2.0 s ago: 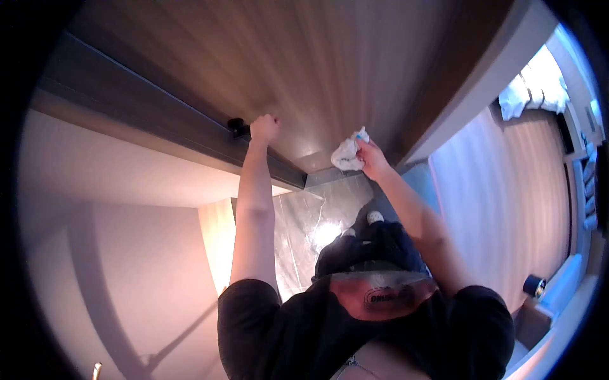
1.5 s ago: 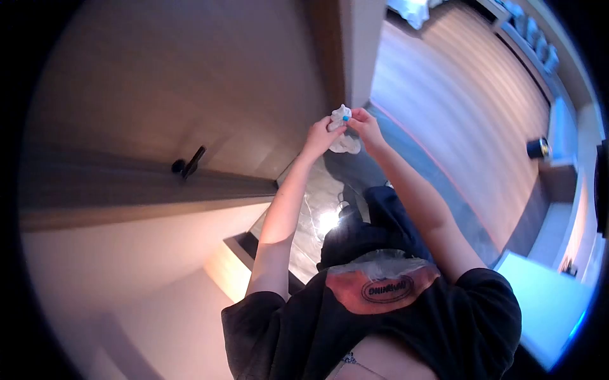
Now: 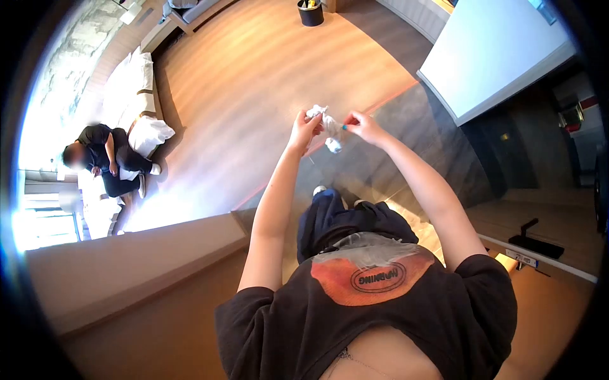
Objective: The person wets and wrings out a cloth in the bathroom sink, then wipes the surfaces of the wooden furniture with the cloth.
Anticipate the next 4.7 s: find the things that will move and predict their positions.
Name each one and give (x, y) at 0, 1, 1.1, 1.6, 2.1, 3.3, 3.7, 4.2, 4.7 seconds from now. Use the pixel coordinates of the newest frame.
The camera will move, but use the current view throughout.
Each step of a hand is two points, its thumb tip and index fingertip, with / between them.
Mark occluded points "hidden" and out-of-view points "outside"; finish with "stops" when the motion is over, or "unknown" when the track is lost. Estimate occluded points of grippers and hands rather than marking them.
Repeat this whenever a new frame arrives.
white cloth: (327, 126) (320, 31) (335, 18) (364, 3) outside outside outside outside outside
left hand: (319, 114)/(316, 115) (308, 28)/(316, 33) (315, 14)/(323, 19) (355, 5)/(355, 5) outside outside outside outside outside
right hand: (345, 126)/(345, 125) (342, 22)/(344, 29) (359, 13)/(359, 18) outside outside outside outside outside outside

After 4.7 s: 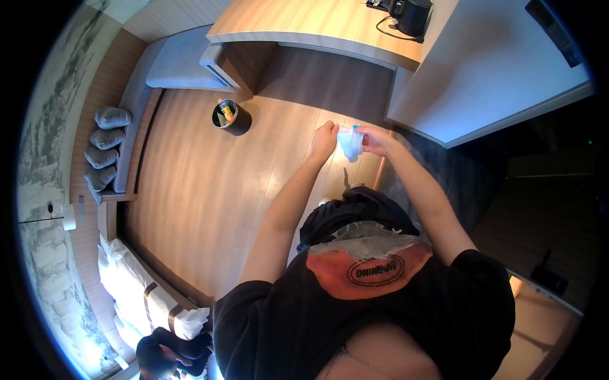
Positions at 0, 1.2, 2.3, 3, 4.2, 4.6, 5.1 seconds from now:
white cloth: (350, 142) (351, 145) (317, 165) (326, 142) (332, 129) (333, 154) (323, 117)
left hand: (336, 127)/(332, 131) (326, 124)/(329, 131) (327, 144)/(327, 141) (296, 139)/(292, 138) (302, 130)/(303, 133) (309, 151)/(311, 141) (296, 124)/(295, 125)
right hand: (356, 129)/(352, 132) (355, 135)/(347, 136) (368, 150)/(368, 154) (352, 136)/(352, 140) (356, 118)/(357, 126) (363, 142)/(354, 137) (364, 106)/(363, 109)

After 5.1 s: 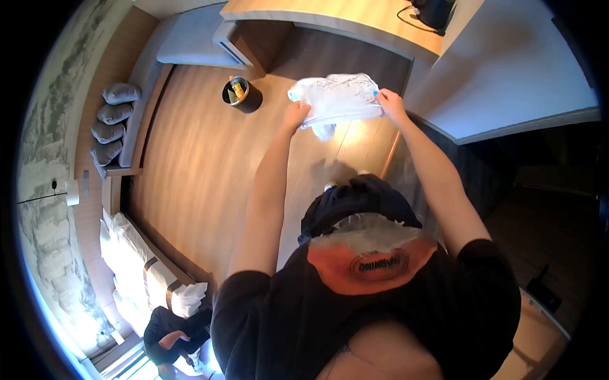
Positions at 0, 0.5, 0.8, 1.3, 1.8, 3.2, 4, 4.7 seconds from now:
white cloth: (337, 101) (345, 104) (342, 123) (340, 108) (349, 103) (353, 134) stops
left hand: (309, 106)/(308, 107) (297, 86)/(304, 88) (306, 83)/(314, 85) (299, 97)/(291, 100) (312, 105)/(307, 100) (320, 126)/(332, 131) (329, 129)/(326, 122) (299, 120)/(338, 122)
right hand: (380, 94)/(378, 97) (396, 85)/(383, 89) (372, 116)/(366, 126) (388, 91)/(382, 85) (381, 95)/(384, 73) (375, 117)/(370, 117) (372, 133)/(382, 113) (364, 91)/(357, 98)

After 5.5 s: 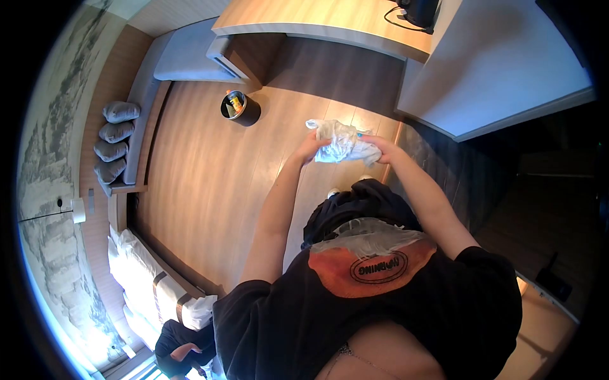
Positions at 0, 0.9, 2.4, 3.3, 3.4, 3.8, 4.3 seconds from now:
white cloth: (341, 142) (329, 118) (270, 59) (264, 31) (264, 30) (255, 39) (242, 58)
left hand: (331, 142)/(333, 131) (314, 106)/(319, 98) (253, 57)/(268, 55) (256, 31)/(246, 33) (253, 35)/(246, 32) (249, 39)/(244, 44) (245, 62)/(241, 66)
right hand: (360, 137)/(353, 139) (375, 105)/(371, 100) (274, 51)/(271, 56) (274, 24)/(269, 27) (271, 22)/(268, 24) (261, 35)/(253, 30) (246, 52)/(242, 50)

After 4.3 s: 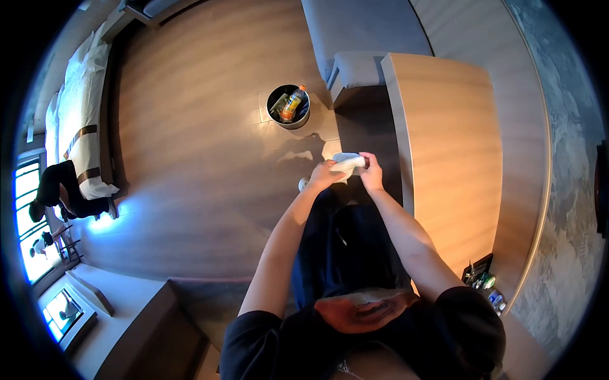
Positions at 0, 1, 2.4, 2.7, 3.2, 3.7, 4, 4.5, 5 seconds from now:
white cloth: (347, 164) (355, 107) (362, 90) (391, 87) (410, 89) (443, 85) (437, 83) (405, 89) (367, 95)
left hand: (342, 177)/(335, 164) (345, 113)/(348, 107) (345, 93)/(345, 94) (360, 98)/(362, 97) (360, 91)/(366, 90) (358, 94)/(362, 90) (359, 93)/(365, 89) (357, 100)/(361, 95) (357, 107)/(360, 103)
right hand: (360, 168)/(362, 156) (369, 113)/(372, 110) (346, 96)/(347, 85) (384, 86)/(393, 81) (405, 85)/(415, 84) (445, 83)/(456, 83) (435, 81)/(447, 79) (401, 89)/(409, 84) (364, 94)/(364, 88)

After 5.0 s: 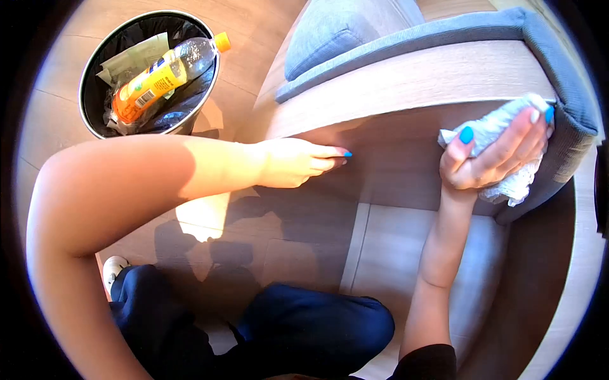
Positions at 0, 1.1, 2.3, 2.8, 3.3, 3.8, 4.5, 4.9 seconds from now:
white cloth: (500, 147) (238, 144) (341, 146) (491, 199) (457, 218) (470, 217) (398, 173) (451, 214)
left hand: (296, 170)/(306, 161) (167, 217)/(173, 212) (213, 212)/(222, 206) (305, 181)/(328, 180) (308, 172)/(332, 172) (306, 171)/(333, 172) (310, 196)/(323, 190) (321, 194)/(339, 190)
right hand: (470, 132)/(525, 107) (217, 148)/(224, 144) (289, 139)/(281, 110) (484, 187)/(512, 195) (486, 234)/(487, 212) (482, 224)/(499, 216) (355, 148)/(371, 126) (444, 203)/(469, 205)

